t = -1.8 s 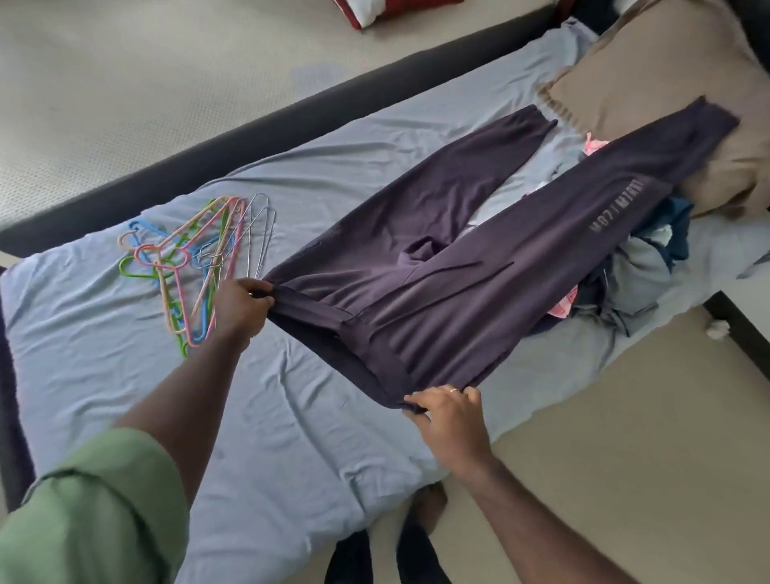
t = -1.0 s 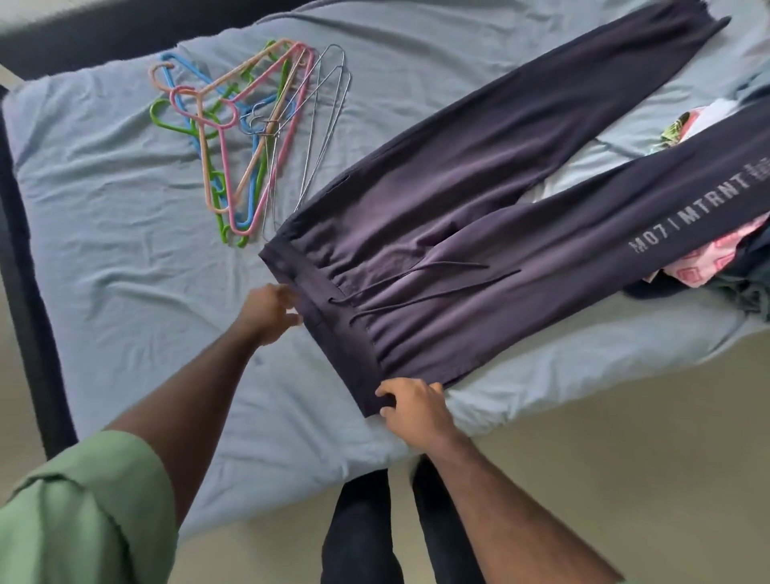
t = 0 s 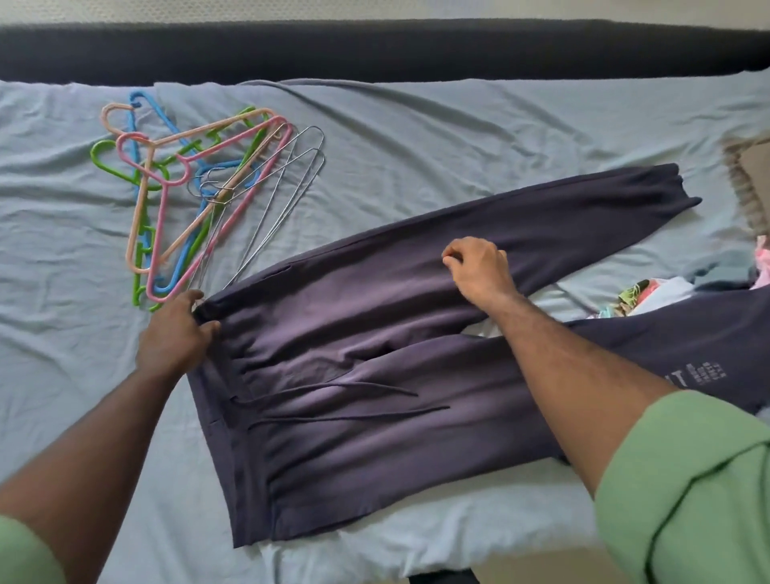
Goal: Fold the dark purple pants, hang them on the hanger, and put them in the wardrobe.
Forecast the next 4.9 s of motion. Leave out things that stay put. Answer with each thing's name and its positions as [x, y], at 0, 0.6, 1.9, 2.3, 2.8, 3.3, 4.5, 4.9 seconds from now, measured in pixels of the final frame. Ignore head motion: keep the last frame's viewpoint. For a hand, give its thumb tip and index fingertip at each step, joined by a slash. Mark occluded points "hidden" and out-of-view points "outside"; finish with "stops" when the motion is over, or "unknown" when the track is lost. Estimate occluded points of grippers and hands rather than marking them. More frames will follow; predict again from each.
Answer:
dark purple pants: [421, 347] [424, 340] [488, 416] [474, 389] [466, 394] [531, 380] [527, 387] [577, 386]
left hand: [219, 327]/[200, 297] [204, 329]/[196, 324] [314, 559]/[305, 534] [489, 490]/[470, 476] [664, 409]/[649, 409] [769, 333]/[747, 318] [602, 391]/[606, 387] [645, 415]/[654, 415]
right hand: [450, 256]/[444, 260] [460, 224]/[453, 220] [560, 458]/[534, 442] [585, 450]/[567, 428] outside outside [687, 226]/[687, 227] outside

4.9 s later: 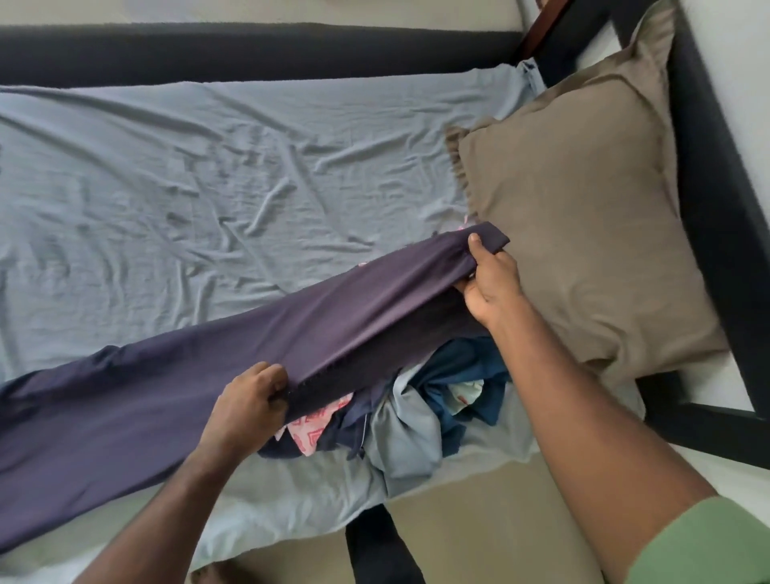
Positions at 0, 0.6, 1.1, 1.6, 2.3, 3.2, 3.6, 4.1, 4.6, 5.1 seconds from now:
dark purple pants: [211, 379] [216, 378] [218, 384] [214, 385] [223, 381] [159, 411] [142, 420] [128, 426] [119, 439] [97, 479]
left hand: [272, 401]/[273, 399] [294, 413]/[302, 401] [301, 407]/[310, 409] [311, 420]/[313, 417] [350, 381]/[345, 354] outside outside outside outside outside
right hand: [468, 238]/[466, 235] [472, 286]/[479, 282] [488, 290]/[490, 286] [484, 299]/[487, 299] [479, 275]/[485, 272] outside outside [17, 482]/outside [117, 422]/[127, 380] outside

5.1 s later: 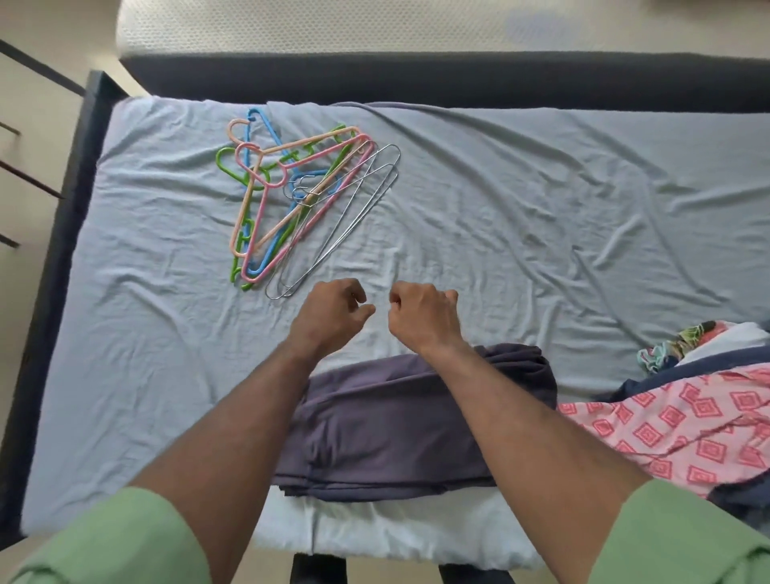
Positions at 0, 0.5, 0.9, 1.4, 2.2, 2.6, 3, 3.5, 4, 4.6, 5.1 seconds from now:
dark purple pants: [403, 424] [403, 424] [403, 424] [403, 424] [403, 424] [403, 424] [403, 424] [403, 424] [403, 424] [403, 424] [448, 408]
silver wire hanger: [339, 226] [339, 226] [339, 226] [334, 224] [335, 231] [327, 226] [327, 236] [316, 238] [319, 257] [284, 334] [209, 399]
left hand: [370, 308]/[362, 305] [264, 277]/[259, 279] [241, 280]/[238, 281] [248, 283]/[246, 286] [247, 287]/[246, 290] [266, 291]/[266, 289] [287, 284]/[283, 270] [281, 282]/[288, 286] [294, 294]/[299, 305] [264, 324]/[272, 322] [189, 365]/[200, 367]
right hand: [405, 304]/[396, 307] [312, 257]/[308, 262] [269, 243]/[284, 252] [264, 253]/[287, 258] [290, 265]/[294, 264] [299, 268]/[289, 276] [306, 280]/[297, 286] [298, 265]/[295, 264] [344, 287]/[341, 281] [299, 351]/[292, 348] [296, 445]/[290, 378]

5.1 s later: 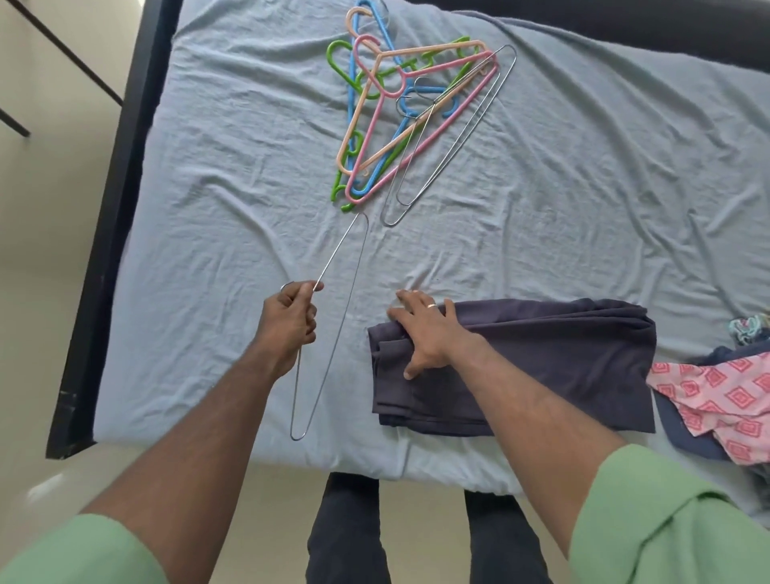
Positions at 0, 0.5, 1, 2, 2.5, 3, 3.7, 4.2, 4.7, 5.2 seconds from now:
dark purple pants: [517, 361] [486, 374] [422, 342] [459, 351] [469, 351] [458, 344] [528, 367] hidden hidden hidden
silver wire hanger: [325, 323] [317, 335] [308, 327] [357, 317] [386, 309] [460, 320] [459, 335] [467, 266] hidden hidden
left hand: [311, 284]/[324, 288] [307, 318]/[316, 315] [303, 311]/[315, 306] [360, 319]/[314, 305] [363, 321]/[349, 310] [325, 317]/[309, 310] [414, 326]/[409, 325] [383, 215]/[365, 120] unknown
right hand: [408, 379]/[393, 312] [401, 369]/[394, 348] [328, 315]/[333, 274] [366, 317]/[361, 315] [386, 296]/[377, 301] [466, 316]/[456, 316] [463, 317]/[450, 329] [471, 218]/[460, 275] unknown

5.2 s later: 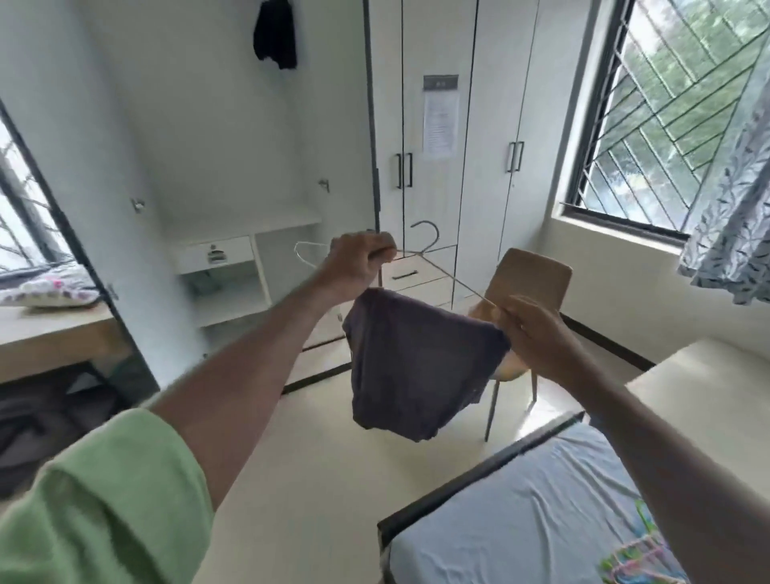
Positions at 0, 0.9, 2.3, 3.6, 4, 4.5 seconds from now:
dark purple pants: [419, 361] [281, 180] [248, 53] [257, 39] [253, 39] [247, 36]
silver wire hanger: [403, 275] [234, 98] [227, 2] outside outside [233, 3]
left hand: [391, 253]/[390, 265] [224, 140]/[215, 137] [219, 44]/[219, 49] [237, 35]/[234, 38] [235, 40]/[232, 43] [247, 46]/[243, 50]
right hand: [499, 311]/[497, 330] [289, 99]/[306, 121] outside outside outside [270, 21]/[271, 24]

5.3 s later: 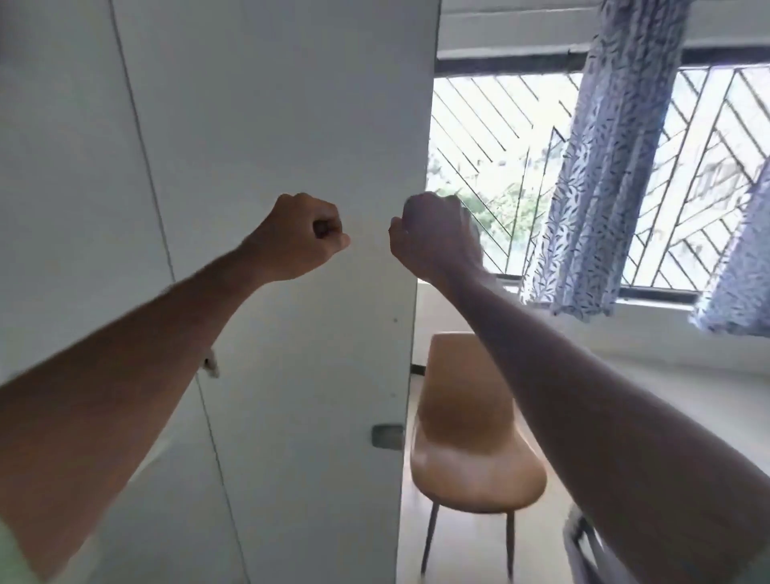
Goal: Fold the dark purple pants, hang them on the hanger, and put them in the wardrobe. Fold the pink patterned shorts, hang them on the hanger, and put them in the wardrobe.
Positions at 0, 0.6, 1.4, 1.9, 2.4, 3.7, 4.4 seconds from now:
left hand: [344, 243]/[330, 250] outside outside unknown
right hand: [404, 223]/[413, 233] outside unknown

